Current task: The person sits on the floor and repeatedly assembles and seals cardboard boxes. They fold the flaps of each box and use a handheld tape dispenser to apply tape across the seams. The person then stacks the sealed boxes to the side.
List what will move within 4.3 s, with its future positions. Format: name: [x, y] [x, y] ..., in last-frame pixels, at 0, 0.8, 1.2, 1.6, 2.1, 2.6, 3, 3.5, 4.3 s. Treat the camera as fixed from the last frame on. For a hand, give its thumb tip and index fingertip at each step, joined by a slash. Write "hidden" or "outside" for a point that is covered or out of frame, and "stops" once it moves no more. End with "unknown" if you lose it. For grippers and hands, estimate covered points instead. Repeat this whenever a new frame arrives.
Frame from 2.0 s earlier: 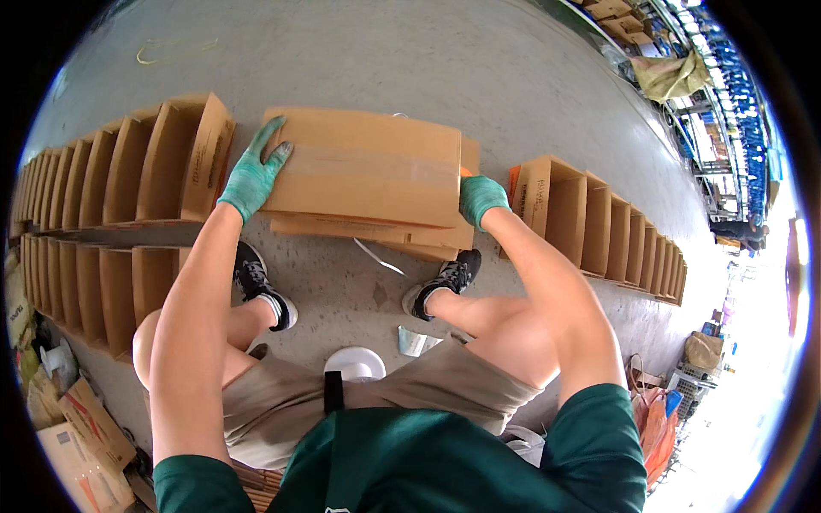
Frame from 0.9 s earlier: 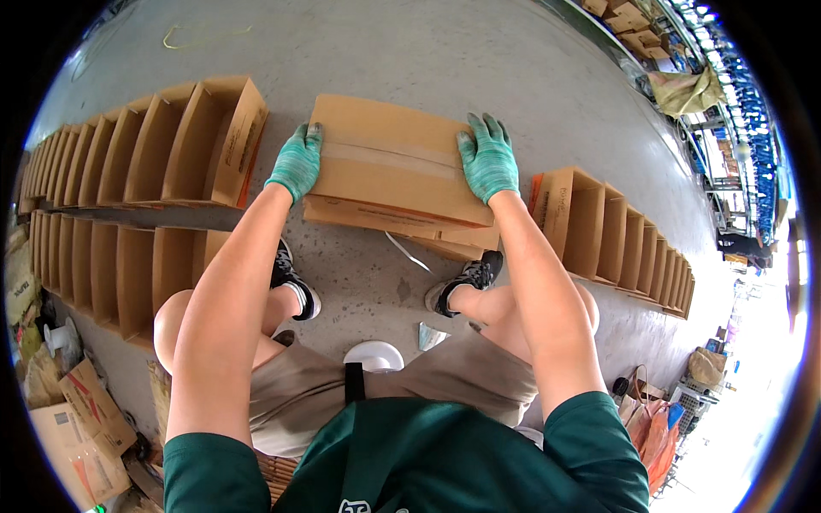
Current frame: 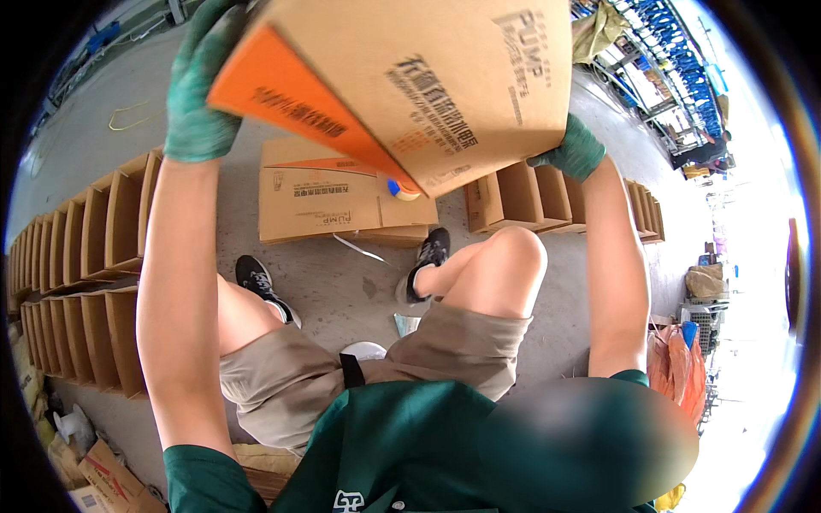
brown cardboard box with orange print: [410, 83] [467, 169] [483, 186] [510, 189] [528, 184] stops
brown cardboard box with orange print: [340, 192] [340, 192] [340, 192] [340, 192] [340, 192] [340, 192] [316, 161] [298, 134] [333, 104]
orange and blue tape dispenser: [404, 190] [404, 190] [404, 190] [404, 190] [404, 190] [408, 170] [406, 172] [417, 172] [420, 175]
row of nested cardboard boxes: [564, 199] [564, 199] [582, 187] [592, 191] [595, 191] [604, 194] stops
left hand: [220, 23]/outside [275, 107]/[280, 96] [306, 125]/[304, 112] [303, 144]/[303, 127] [278, 185]/[279, 173] [258, 212]/[258, 205] [264, 209]/[257, 203] [235, 183]/[231, 176] [182, 187]/[179, 165]
right hand: [529, 157]/[526, 112] [499, 192]/[524, 174] [483, 202]/[481, 174] [516, 197]/[510, 177] [487, 170]/[486, 157] [397, 200]/[392, 190] [401, 198]/[395, 190] [397, 189]/[399, 182] [378, 140]/[381, 102]

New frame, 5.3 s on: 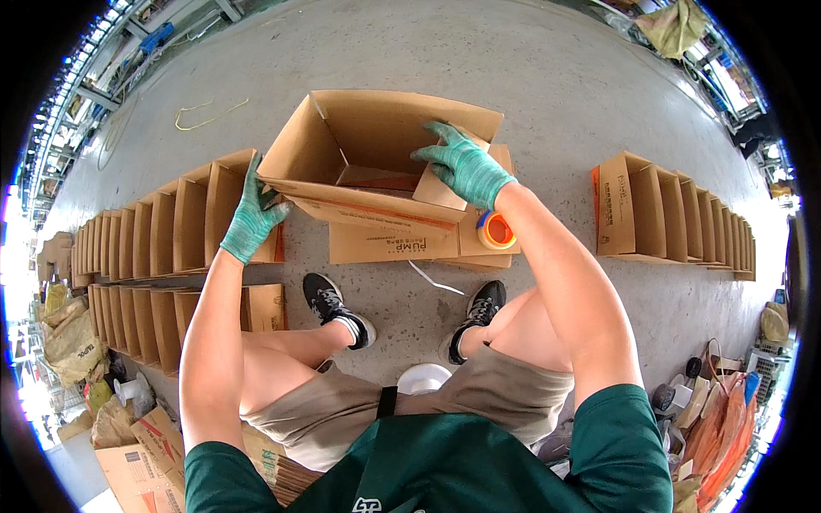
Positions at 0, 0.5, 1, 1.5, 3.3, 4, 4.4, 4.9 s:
brown cardboard box with orange print: [382, 160] [410, 179] [405, 166] [394, 173] [404, 181] [390, 189] stops
orange and blue tape dispenser: [495, 230] [495, 230] [495, 230] [495, 230] [449, 126] [423, 159] [422, 158] [390, 162]
left hand: [291, 204]/[267, 156] [344, 216]/[338, 176] [329, 189]/[315, 174] [337, 185]/[303, 160] [321, 180]/[308, 160] [361, 167]/[376, 183] [383, 162]/[401, 167] [275, 189]/[282, 192]
right hand: [444, 160]/[422, 152] [464, 153]/[450, 146] [481, 173]/[485, 148] [470, 131]/[475, 119] [480, 114]/[473, 101] [442, 149]/[434, 139] [439, 150]/[431, 137] [407, 151]/[405, 143]

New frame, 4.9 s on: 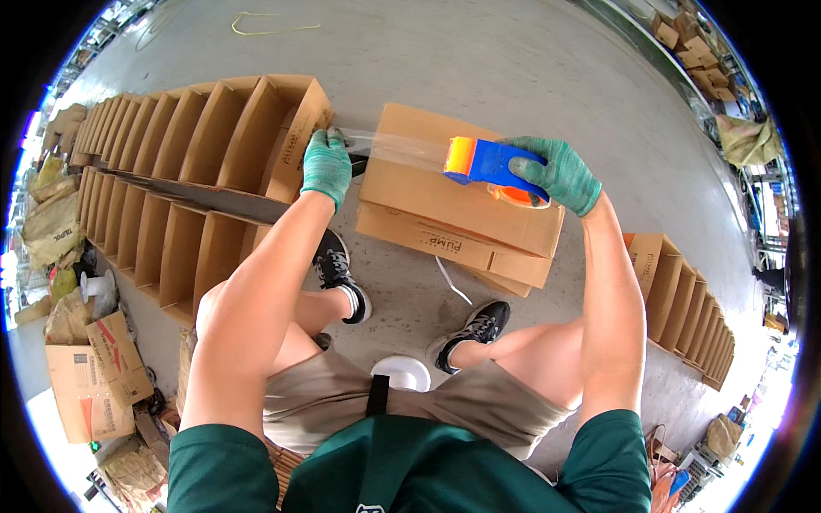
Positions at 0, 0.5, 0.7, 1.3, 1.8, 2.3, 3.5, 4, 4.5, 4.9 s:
brown cardboard box with orange print: [652, 276] [652, 276] [652, 276] [652, 276] [652, 276] [652, 276] [652, 276] [652, 276] [664, 297] [667, 297]
brown cardboard box with orange print: [459, 182] [461, 183] [463, 184] [469, 180] [461, 179] [468, 180] [519, 140] [628, 227] [619, 265] [623, 267]
orange and blue tape dispenser: [496, 169] [489, 172] [490, 174] [628, 237] hidden hidden [561, 237] stops
left hand: [334, 131]/[339, 136] [358, 151]/[349, 144] [393, 142]/[401, 123] [397, 145]/[398, 121] [394, 149]/[388, 120] [396, 145]/[399, 121] [289, 46]/[340, 34] [476, 100]/[487, 67] [440, 138]/[446, 121] [407, 166]/[406, 154]
right hand: [512, 164]/[503, 149] [501, 168]/[494, 154] [501, 170]/[495, 158] [635, 237]/[634, 225] [541, 221]/[546, 214] [580, 167]/[587, 156] [670, 175]/[621, 169] [655, 320]/[647, 311] [584, 312]/[598, 290] [602, 316]/[603, 302]

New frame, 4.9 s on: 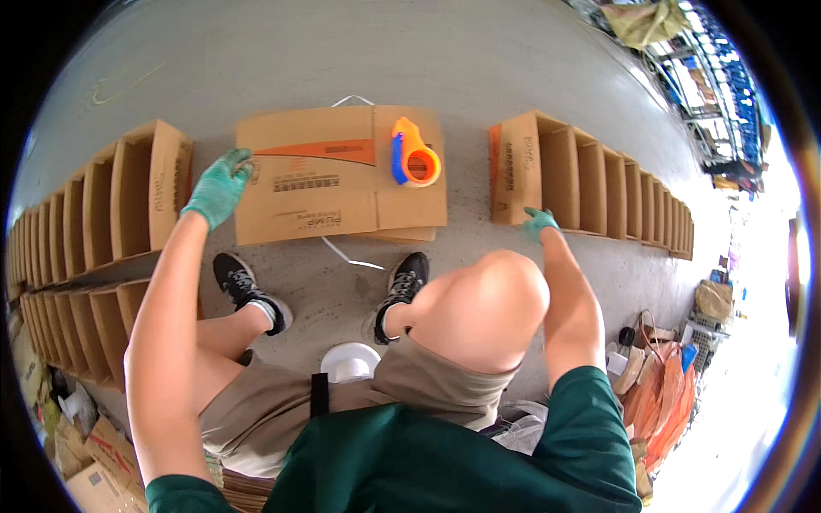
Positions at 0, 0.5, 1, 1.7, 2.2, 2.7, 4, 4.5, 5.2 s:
brown cardboard box with orange print: [589, 182] [565, 181] stops
brown cardboard box with orange print: [530, 169] [500, 168] stops
brown cardboard box with orange print: [341, 173] [333, 172] [329, 167] [251, 151] [253, 169] [264, 146] [290, 158] stops
orange and blue tape dispenser: [413, 154] [388, 147] [404, 148] [399, 201] [399, 201] [399, 201] [399, 201] [424, 189] [380, 68]
left hand: [247, 167]/[246, 155] [241, 213]/[239, 209] [239, 205]/[235, 194] [159, 207]/[154, 192] [164, 215]/[157, 203] [195, 206]/[175, 170] [206, 164]/[191, 142] [211, 162]/[196, 138] [203, 169]/[190, 146]
right hand: [527, 226]/[523, 211] [405, 181]/[394, 161] [404, 180]/[396, 170] [375, 139]/[379, 112] [383, 138]/[369, 95] [357, 138]/[338, 132] [369, 139]/[362, 118] [414, 175]/[413, 159] [421, 54]/[410, 39]

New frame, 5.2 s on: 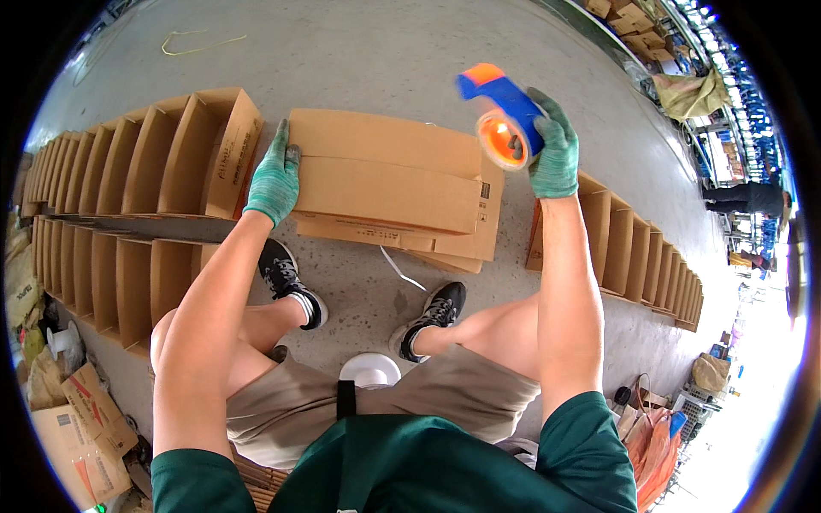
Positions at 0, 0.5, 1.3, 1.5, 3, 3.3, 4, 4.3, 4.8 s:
orange and blue tape dispenser: [502, 117] [433, 162] [421, 159] [421, 156] [535, 193] [505, 191] [486, 207] [475, 211] [475, 211]
left hand: [293, 149]/[284, 122] [301, 140]/[290, 109] [351, 137]/[359, 147] [259, 131]/[266, 142] [315, 147]/[308, 120] [325, 153]/[310, 121] [325, 152]/[307, 117] [325, 153]/[307, 120] [309, 140]/[299, 123]
right hand: [534, 114]/[525, 97] [453, 151]/[451, 148] [449, 159]/[454, 160] [436, 159]/[448, 160] [538, 193]/[547, 184] [493, 189]/[490, 173] [471, 182]/[464, 179] [491, 134]/[490, 121] [456, 143]/[471, 123]

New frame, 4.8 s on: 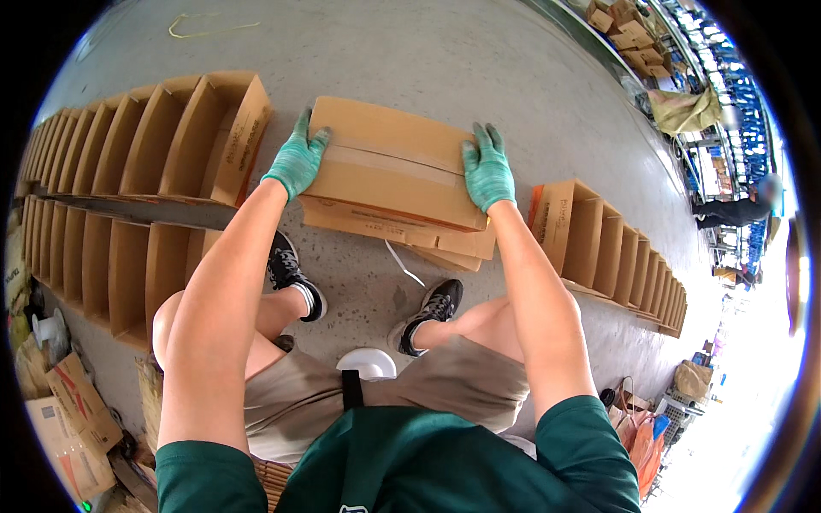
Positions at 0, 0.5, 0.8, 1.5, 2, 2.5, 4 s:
brown cardboard box with orange print: [609, 253] [609, 253] [609, 253] [609, 253] [616, 261] [611, 250] [636, 258]
brown cardboard box with orange print: [567, 232] [567, 232] [567, 232] [567, 232] [620, 253] [606, 231] [621, 245]
brown cardboard box with orange print: [395, 162] [429, 89] [541, 150] [541, 221] [549, 222] [559, 222] [583, 228]
brown cardboard box with orange print: [398, 231] [398, 231] [398, 231] [398, 231] [398, 231] [398, 231] [412, 174]
orange and blue tape dispenser: [478, 209] [478, 209] [478, 209] [478, 209] [478, 209] [478, 209] [468, 192]
row of nested cardboard boxes: [650, 280] [650, 280] [650, 280] [650, 280] [671, 292] [659, 269] [663, 277]
left hand: [326, 130]/[314, 112] [253, 40]/[271, 60] [383, 19]/outside [411, 76]/[420, 58] [362, 126]/[368, 111] [320, 139]/[320, 124] [322, 162]/[319, 155]
right hand: [467, 144]/[481, 126] [596, 134]/[548, 111] [604, 217]/[606, 177] [544, 271]/[542, 279] [508, 240]/[507, 226] [555, 251]/[561, 247] [453, 215]/[453, 205]

